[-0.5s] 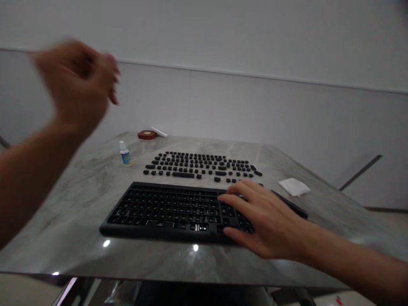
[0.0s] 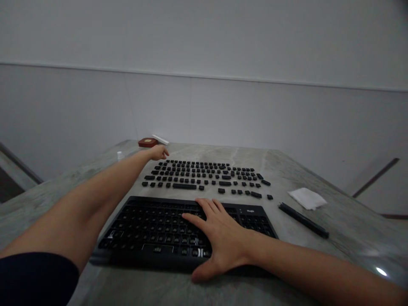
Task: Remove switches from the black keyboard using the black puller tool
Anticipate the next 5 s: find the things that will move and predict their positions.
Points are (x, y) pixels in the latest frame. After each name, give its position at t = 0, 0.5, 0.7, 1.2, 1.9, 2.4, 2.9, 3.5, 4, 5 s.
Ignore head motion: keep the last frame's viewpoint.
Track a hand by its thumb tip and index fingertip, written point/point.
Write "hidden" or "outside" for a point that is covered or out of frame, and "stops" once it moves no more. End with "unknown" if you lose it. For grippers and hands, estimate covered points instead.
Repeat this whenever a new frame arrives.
black keyboard: (190, 232) (191, 234) (199, 239) (204, 238) stops
small black keycap: (145, 184) (145, 184) (145, 184) (145, 184) (143, 184) (128, 220) (115, 253) stops
left hand: (169, 157)/(167, 156) (166, 158)/(165, 156) (168, 158)/(166, 156) (146, 164)/(144, 165) (144, 187)/(146, 188) (119, 229)/(125, 227) (103, 261)/(109, 266) (106, 261)/(114, 258) (105, 260)/(111, 263) (106, 260)/(109, 267)
right hand: (198, 291)/(183, 214) (207, 289)/(187, 215) (221, 297)/(194, 220) (218, 295)/(196, 219) (212, 283)/(196, 221) (209, 282)/(196, 221) (207, 273)/(197, 221) (205, 258)/(197, 222) stops

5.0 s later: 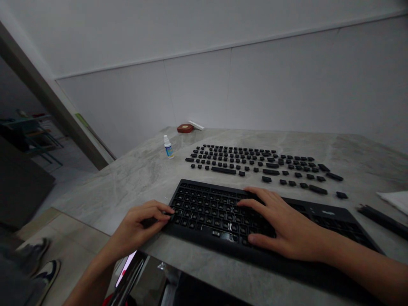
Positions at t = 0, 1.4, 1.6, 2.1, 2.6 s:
left hand: (164, 219)/(167, 225) (164, 219)/(169, 220) (164, 216)/(169, 209) (164, 218)/(170, 216) (164, 221)/(173, 221)

